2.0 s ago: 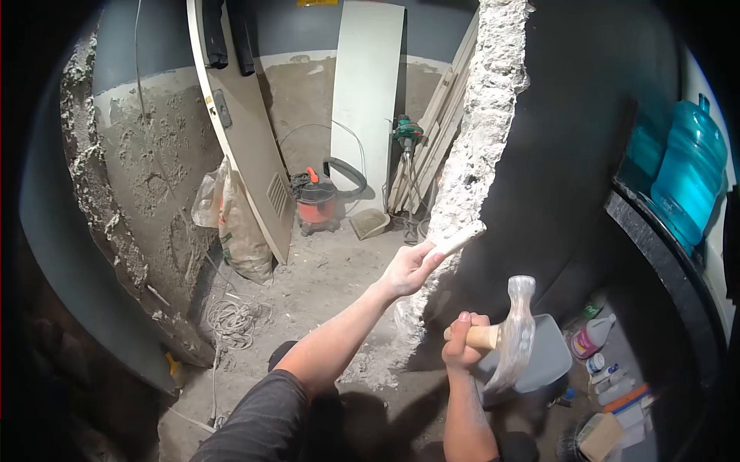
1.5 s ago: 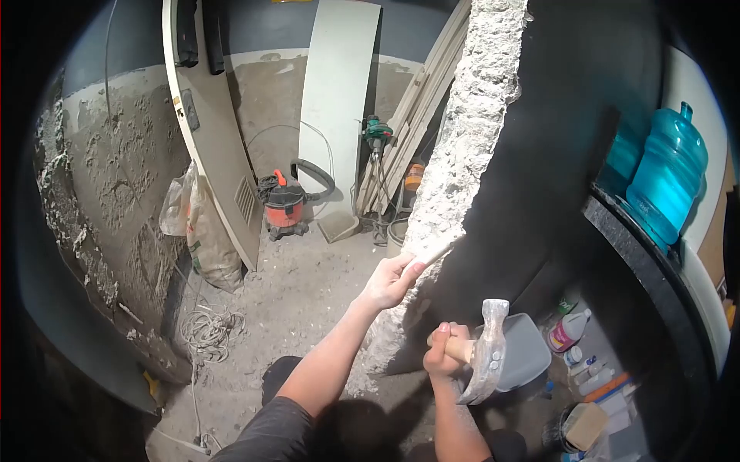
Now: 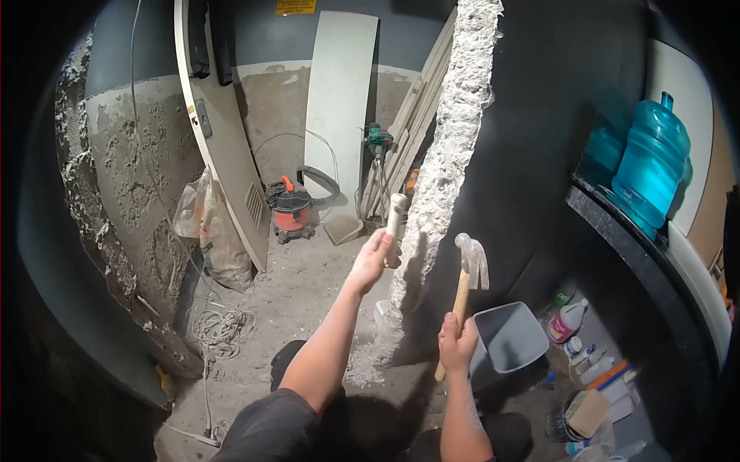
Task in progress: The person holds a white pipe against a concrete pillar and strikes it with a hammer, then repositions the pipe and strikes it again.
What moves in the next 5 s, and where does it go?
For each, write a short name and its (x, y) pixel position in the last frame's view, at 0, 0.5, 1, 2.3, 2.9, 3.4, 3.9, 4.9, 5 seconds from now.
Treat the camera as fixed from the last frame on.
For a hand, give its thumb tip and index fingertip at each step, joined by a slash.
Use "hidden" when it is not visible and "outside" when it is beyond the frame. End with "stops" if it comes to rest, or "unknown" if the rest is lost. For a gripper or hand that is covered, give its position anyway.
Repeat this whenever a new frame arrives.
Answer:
short white pipe: (393, 226) (429, 243) (422, 246) (426, 246) (422, 246) (418, 246) (417, 240) stops
claw hammer with wooden handle: (461, 297) (473, 308) (498, 295) (491, 313) (475, 305) (454, 325) (460, 317) (454, 279) (443, 272)
left hand: (392, 232)/(398, 229) (424, 253)/(425, 243) (424, 249)/(424, 242) (428, 257)/(423, 258) (422, 251)/(420, 257) (419, 253)/(413, 257) (416, 248)/(411, 249) stops
right hand: (445, 315)/(448, 328) (466, 333)/(450, 324) (485, 314)/(460, 317) (474, 337)/(454, 326) (450, 326)/(444, 314) (431, 332)/(431, 323) (435, 333)/(429, 317) (439, 294)/(434, 299) (435, 287)/(432, 296)

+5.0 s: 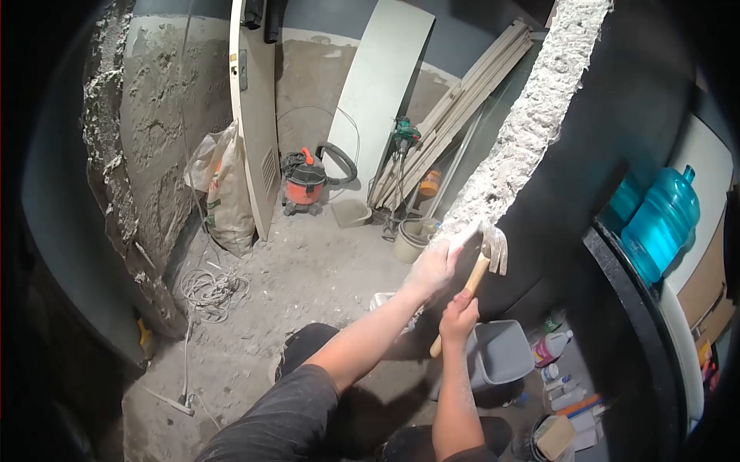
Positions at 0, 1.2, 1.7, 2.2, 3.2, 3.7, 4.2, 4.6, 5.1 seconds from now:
short white pipe: (458, 241) (452, 274) (467, 270) (472, 272) (471, 266) (471, 267) (462, 264) (461, 261) (455, 262)
claw hammer with wooden handle: (474, 280) (474, 331) (483, 338) (488, 338) (501, 360) (485, 326) (483, 361) (497, 365) (480, 342)
left hand: (458, 249)/(450, 252) (447, 280)/(441, 274) (464, 281)/(459, 272) (469, 283)/(463, 276) (468, 279)/(462, 273) (469, 280)/(461, 274) (463, 274)/(458, 269) (461, 270)/(457, 263) (455, 271)/(452, 269)
right hand: (466, 292)/(458, 300) (459, 331)/(453, 340) (466, 332)/(465, 337) (469, 333)/(468, 338) (486, 335)/(482, 340) (465, 323)/(457, 332) (468, 336)/(466, 341) (478, 334)/(476, 338) (463, 325)/(465, 328)

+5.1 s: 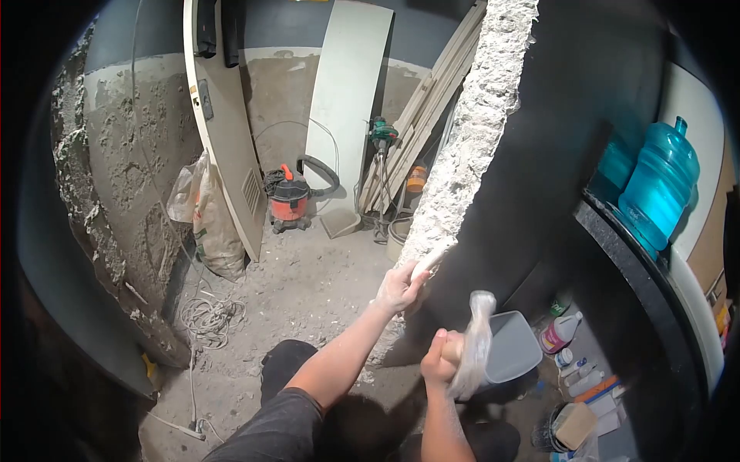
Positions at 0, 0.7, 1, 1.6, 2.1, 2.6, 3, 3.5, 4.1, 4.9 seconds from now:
claw hammer with wooden handle: (461, 349) (449, 341) (452, 372) (452, 370) (452, 351) (447, 312) (460, 342) (471, 337) (454, 336) (445, 341)
left hand: (426, 273)/(423, 272) (429, 276)/(425, 270) (425, 271)/(422, 268) (426, 275)/(420, 274) (426, 274)/(420, 275) (417, 265)/(412, 265) (428, 284)/(423, 278) (422, 280)/(415, 270) (420, 277)/(414, 274) (414, 283)/(407, 282)
right hand: (439, 332)/(442, 335) (429, 335)/(433, 332) (433, 340)/(434, 343) (432, 337)/(431, 348) (435, 332)/(441, 325) (430, 326)/(434, 333) (436, 336)/(437, 344) (451, 317)/(484, 294) (427, 331)/(427, 343) (423, 332)/(424, 342)

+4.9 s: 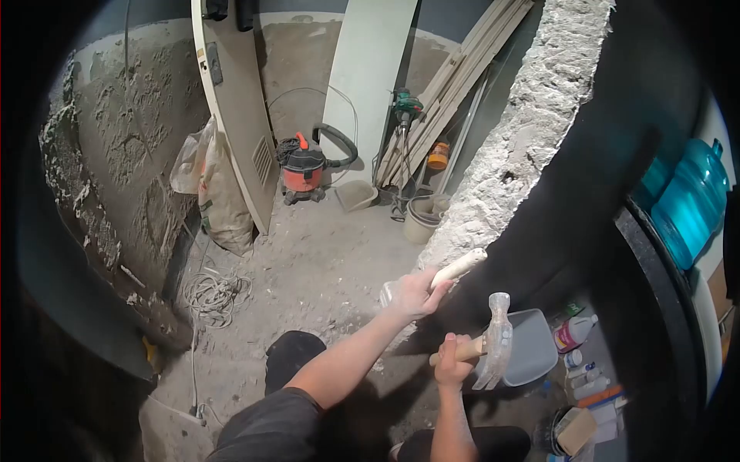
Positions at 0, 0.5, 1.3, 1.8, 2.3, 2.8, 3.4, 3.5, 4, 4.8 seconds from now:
short white pipe: (451, 270) (457, 267) (458, 264) (469, 281) (480, 273) (480, 270) (480, 267) (480, 267) (480, 263) (481, 261)
claw hammer with wooden handle: (474, 348) (477, 360) (472, 325) (494, 350) (527, 364) (539, 369) (506, 335) (499, 325) (509, 327) (560, 375)
left hand: (448, 282)/(439, 280) (457, 276)/(445, 277) (458, 279)/(442, 273) (469, 290)/(455, 291) (481, 287)/(464, 292) (483, 286)/(462, 292) (480, 284)/(461, 291) (480, 282)/(460, 289) stops
right hand: (450, 336)/(451, 347) (453, 341)/(454, 349) (453, 328)/(457, 329) (464, 338)/(466, 347) (491, 347)/(490, 355) (500, 347)/(498, 359) (476, 337)/(477, 346) (477, 341)/(479, 349) (480, 334)/(481, 342) (518, 346)/(520, 350)

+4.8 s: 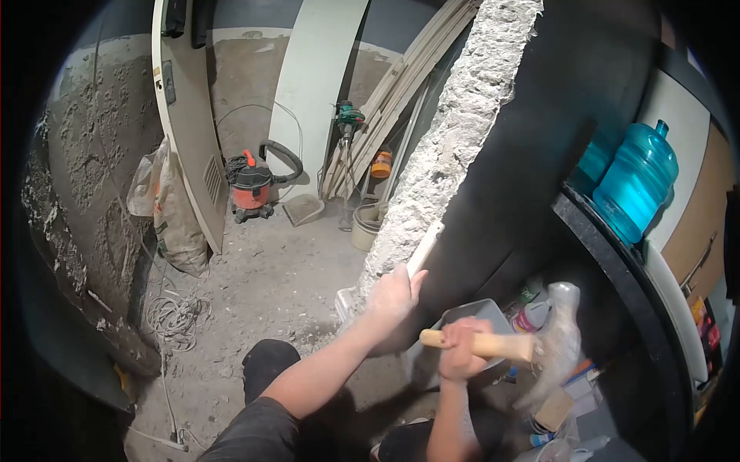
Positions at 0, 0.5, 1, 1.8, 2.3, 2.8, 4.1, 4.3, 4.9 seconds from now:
short white pipe: (420, 254) (395, 243) (368, 220) (403, 256) (405, 252) (403, 246) (377, 226) (390, 231) (400, 221)
claw hammer with wooden handle: (509, 345) (469, 322) (485, 318) (452, 322) (426, 293) (440, 308) (457, 318) (462, 326) (469, 286)
left hand: (423, 273)/(403, 277) (387, 249)/(384, 272) (367, 228)/(373, 252) (410, 262)/(402, 266) (410, 261)/(400, 267) (406, 258)/(395, 264) (370, 233)/(384, 258) (386, 237)/(395, 264) (399, 225)/(392, 252)
right hand: (463, 324)/(466, 328) (435, 327)/(441, 337) (463, 322)/(463, 331) (443, 332)/(426, 324) (423, 304)/(408, 314) (431, 321)/(411, 317) (450, 332)/(427, 325) (457, 339)/(434, 332) (470, 304)/(450, 312)

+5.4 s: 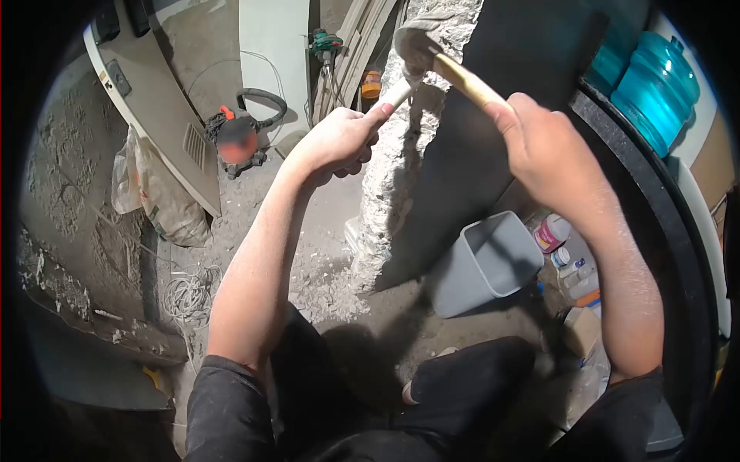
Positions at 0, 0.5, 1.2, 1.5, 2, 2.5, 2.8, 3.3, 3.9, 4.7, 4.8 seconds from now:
short white pipe: (385, 105) (391, 106) (394, 102) (396, 100) (393, 104) (392, 103) (360, 140) (351, 222) (348, 127) (400, 130) (354, 104)
claw hammer with wooden handle: (460, 79) (465, 77) outside (463, 82) (486, 42) (494, 25) (459, 131) (457, 258) (501, 305) stops
left hand: (393, 104)/(365, 142) (395, 105)/(369, 140) (394, 105)/(365, 140) (392, 106)/(366, 138) (393, 105)/(367, 140) (393, 106)/(365, 140) (354, 146)/(348, 181) (356, 233)/(356, 223) (339, 131)/(368, 154) (392, 125)/(405, 166) (334, 98)/(376, 125)
right hand: (497, 106)/(519, 132) (496, 98)/(512, 117) (547, 12)/(542, 32) (487, 109)/(501, 127) (515, 74)/(521, 93) (524, 61)/(528, 92) (487, 172)/(497, 179) (438, 265)/(441, 261) (496, 264)/(498, 277) (496, 265)/(500, 278) (499, 270)/(501, 284)

